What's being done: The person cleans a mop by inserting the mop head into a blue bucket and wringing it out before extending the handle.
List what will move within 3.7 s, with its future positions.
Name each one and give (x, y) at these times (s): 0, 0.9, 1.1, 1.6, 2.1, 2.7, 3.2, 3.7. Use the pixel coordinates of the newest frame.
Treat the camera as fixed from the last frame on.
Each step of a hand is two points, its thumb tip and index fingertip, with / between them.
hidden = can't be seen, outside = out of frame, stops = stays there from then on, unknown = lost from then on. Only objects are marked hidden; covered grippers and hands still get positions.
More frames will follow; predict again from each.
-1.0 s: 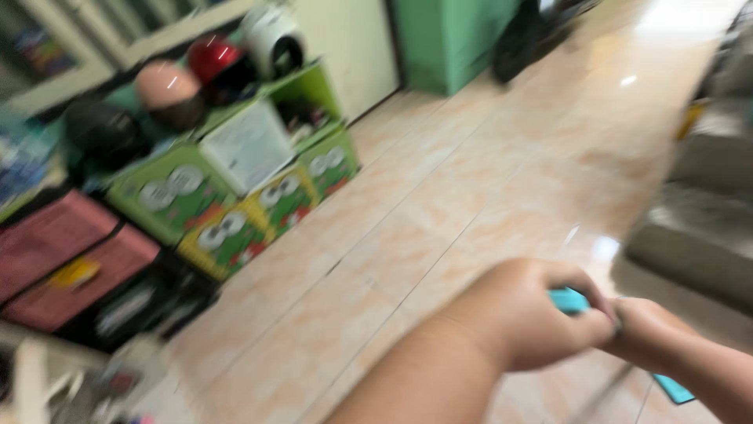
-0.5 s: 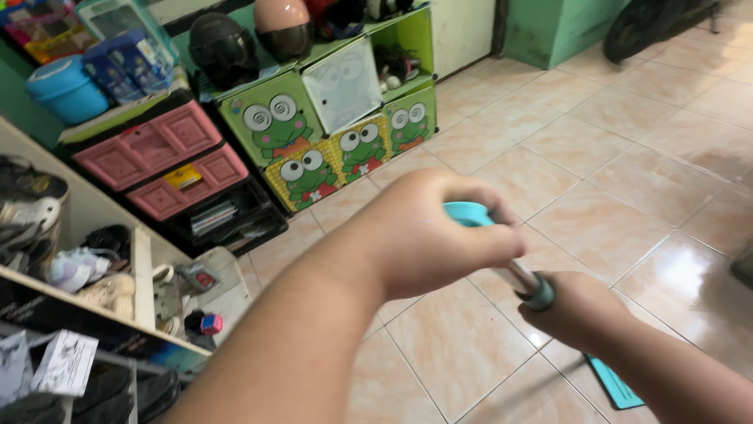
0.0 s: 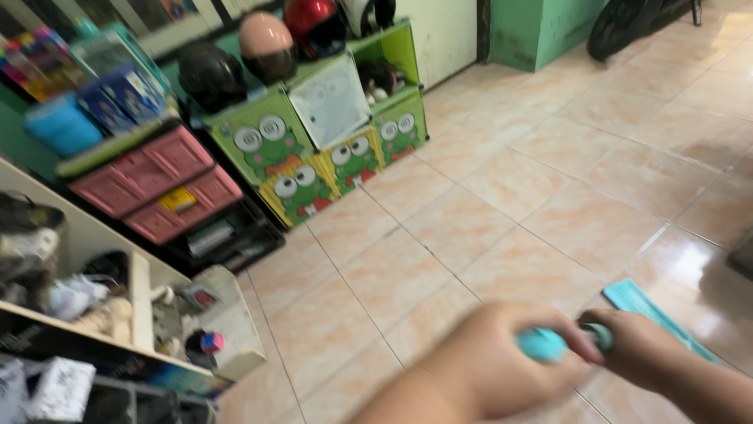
turquoise flat mop with metal handle: (598, 337) (589, 302) (613, 315) (481, 298) (627, 255) outside outside outside
left hand: (594, 364)/(592, 361) (560, 271)/(564, 269) (608, 325)/(619, 319) (434, 266)/(445, 257) (665, 153)/(664, 161) outside outside outside
right hand: (582, 346)/(579, 332) (579, 327)/(569, 313) (596, 331)/(587, 321) (473, 319)/(463, 305) (587, 285)/(580, 275) outside (725, 317)/(732, 310) outside

